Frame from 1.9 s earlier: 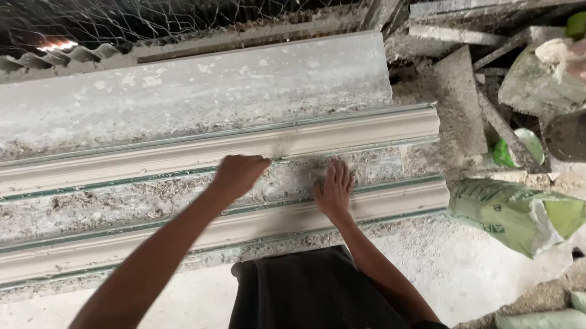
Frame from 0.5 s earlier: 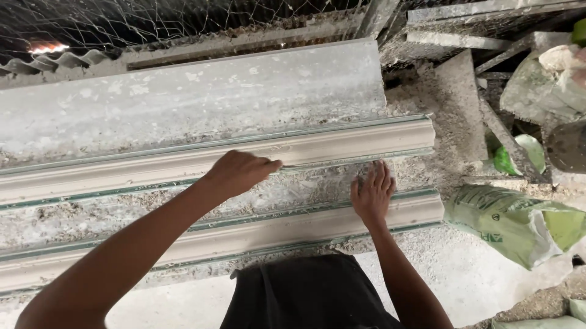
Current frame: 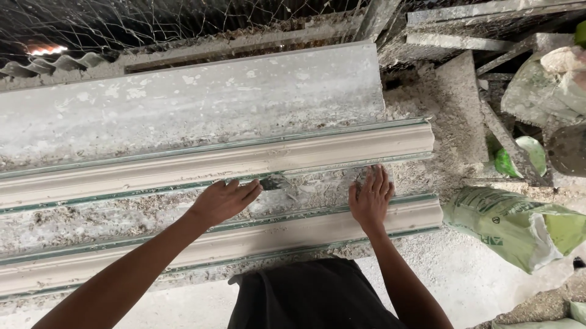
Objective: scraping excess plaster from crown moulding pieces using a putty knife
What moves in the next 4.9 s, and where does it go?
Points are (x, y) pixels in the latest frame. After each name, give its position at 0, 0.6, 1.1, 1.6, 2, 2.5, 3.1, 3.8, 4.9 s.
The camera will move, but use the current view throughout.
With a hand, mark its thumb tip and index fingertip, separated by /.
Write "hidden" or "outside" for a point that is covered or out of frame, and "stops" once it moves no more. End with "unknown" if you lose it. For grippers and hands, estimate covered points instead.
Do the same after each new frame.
putty knife with black and yellow handle: (262, 185) (284, 185) (260, 175) (285, 164) (260, 167) (271, 170) (287, 169) (284, 168) (286, 177)
left hand: (240, 189)/(257, 184) (276, 201)/(283, 187) (247, 184)/(256, 175) (275, 162)/(279, 163) (252, 170)/(258, 164) (260, 174)/(268, 170) (277, 174)/(284, 171) (276, 175)/(284, 172) (265, 185)/(286, 176)
right hand: (354, 182)/(369, 170) (351, 186)/(371, 169) (352, 184)/(368, 168) (347, 185)/(367, 170) (347, 185)/(364, 168) (346, 185)/(363, 168) (346, 184)/(364, 168) (345, 184)/(364, 168) (340, 198)/(355, 179)

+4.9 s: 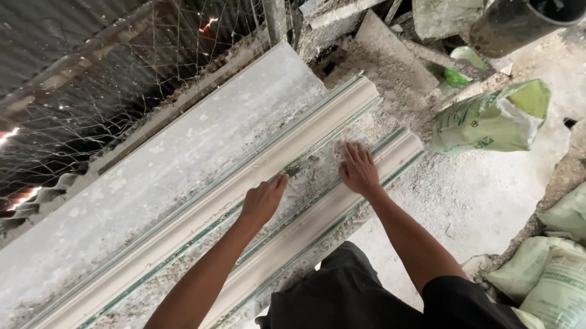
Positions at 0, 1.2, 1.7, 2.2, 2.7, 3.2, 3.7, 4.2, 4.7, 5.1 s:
putty knife with black and yellow handle: (286, 175) (300, 157) (299, 195) (282, 184) (281, 174) (291, 167) (311, 151) (326, 140) (326, 138) (334, 129)
left hand: (273, 192)/(285, 174) (304, 163)/(300, 150) (305, 205)/(299, 205) (280, 196)/(273, 187) (274, 188)/(277, 174) (285, 180)/(287, 168) (305, 165)/(307, 149) (318, 153)/(321, 141) (321, 150)/(323, 139) (328, 137)/(328, 129)
right hand: (341, 167)/(343, 144) (336, 159)/(339, 142) (329, 199)/(323, 198) (362, 190)/(359, 187) (354, 149)/(355, 130) (352, 150)/(355, 131) (351, 152)/(353, 133) stops

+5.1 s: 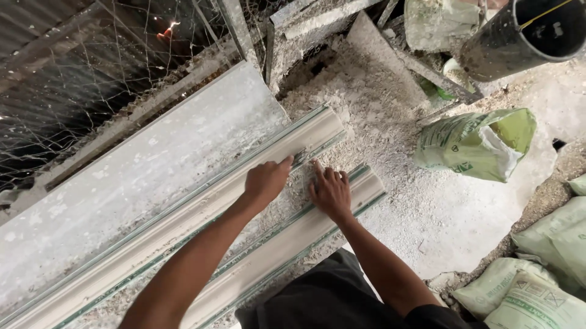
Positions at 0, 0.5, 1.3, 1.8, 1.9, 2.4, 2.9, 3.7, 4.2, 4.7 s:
putty knife with black and yellow handle: (294, 161) (304, 154) (299, 169) (322, 149) (315, 155) (314, 155) (314, 154) (321, 146) stops
left hand: (287, 169)/(289, 159) (296, 162)/(299, 152) (286, 179)/(286, 174) (310, 158)/(310, 154) (300, 162)/(300, 158) (304, 164)/(299, 160) (298, 165)/(298, 158) (307, 155)/(307, 151) stops
right hand: (311, 182)/(316, 162) (311, 182)/(316, 162) (312, 179)/(317, 167) (311, 182)/(318, 171) (313, 180)/(316, 163) (311, 177)/(315, 162) (310, 178)/(314, 167) (306, 179)/(314, 174) (305, 183)/(312, 181) (304, 180)/(313, 184)

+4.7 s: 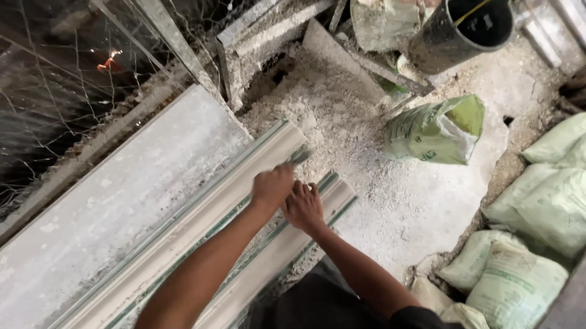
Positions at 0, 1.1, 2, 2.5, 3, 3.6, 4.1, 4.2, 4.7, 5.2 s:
putty knife with black and yellow handle: (294, 160) (285, 160) (293, 152) (294, 146) (258, 170) (362, 195) (357, 236) (357, 235) (267, 167) (259, 161)
left hand: (284, 172)/(283, 169) (275, 171)/(272, 170) (291, 163)/(290, 164) (288, 155)/(285, 154) (256, 178)/(250, 182) (356, 212)/(349, 205) (351, 249)/(349, 241) (347, 245)/(344, 236) (266, 171)/(269, 166) (257, 171)/(255, 166)
right hand: (281, 198)/(291, 200) (278, 193)/(284, 187) (279, 192)/(284, 187) (279, 193)/(283, 190) (278, 194)/(279, 173) (360, 210)/(361, 203) (376, 231)/(374, 226) (378, 230)/(373, 226) (345, 220)/(338, 224) (325, 212)/(324, 207)

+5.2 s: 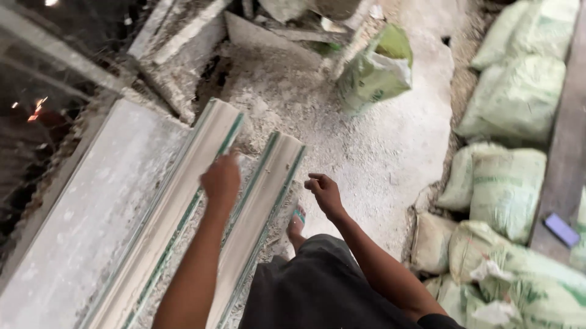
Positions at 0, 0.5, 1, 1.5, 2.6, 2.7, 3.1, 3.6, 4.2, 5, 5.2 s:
putty knife with black and yellow handle: (231, 154) (209, 298) outside outside outside outside outside outside outside outside outside
left hand: (232, 163)/(229, 159) (225, 320)/(208, 310) outside outside outside outside outside outside outside outside outside
right hand: (309, 179)/(308, 176) (263, 227)/(257, 218) outside outside outside outside outside outside outside outside outside

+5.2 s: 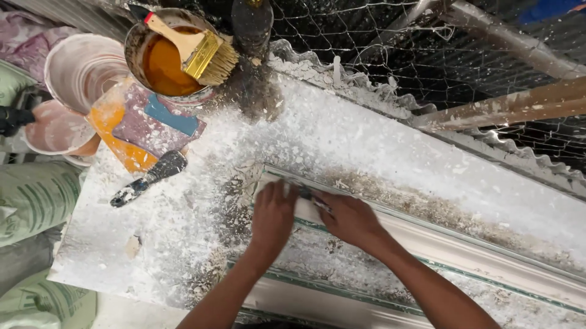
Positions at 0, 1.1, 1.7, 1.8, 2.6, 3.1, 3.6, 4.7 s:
putty knife with black and yellow handle: (311, 196) (287, 189) (306, 181) (298, 179) (269, 200) (271, 190) (312, 187) (289, 191)
left hand: (291, 195)/(294, 187) (262, 187)/(260, 173) (273, 204)/(258, 184) (271, 203)/(258, 183) (278, 221)/(283, 204) (263, 199)/(260, 191) (309, 190)/(303, 185) (262, 188)/(281, 185)
right hand: (322, 212)/(316, 195) (289, 202)/(282, 185) (312, 191)/(310, 183) (303, 188)/(305, 179) (277, 211)/(267, 203) (375, 235)/(383, 216) (381, 245)/(390, 228) (386, 248)/(394, 231)

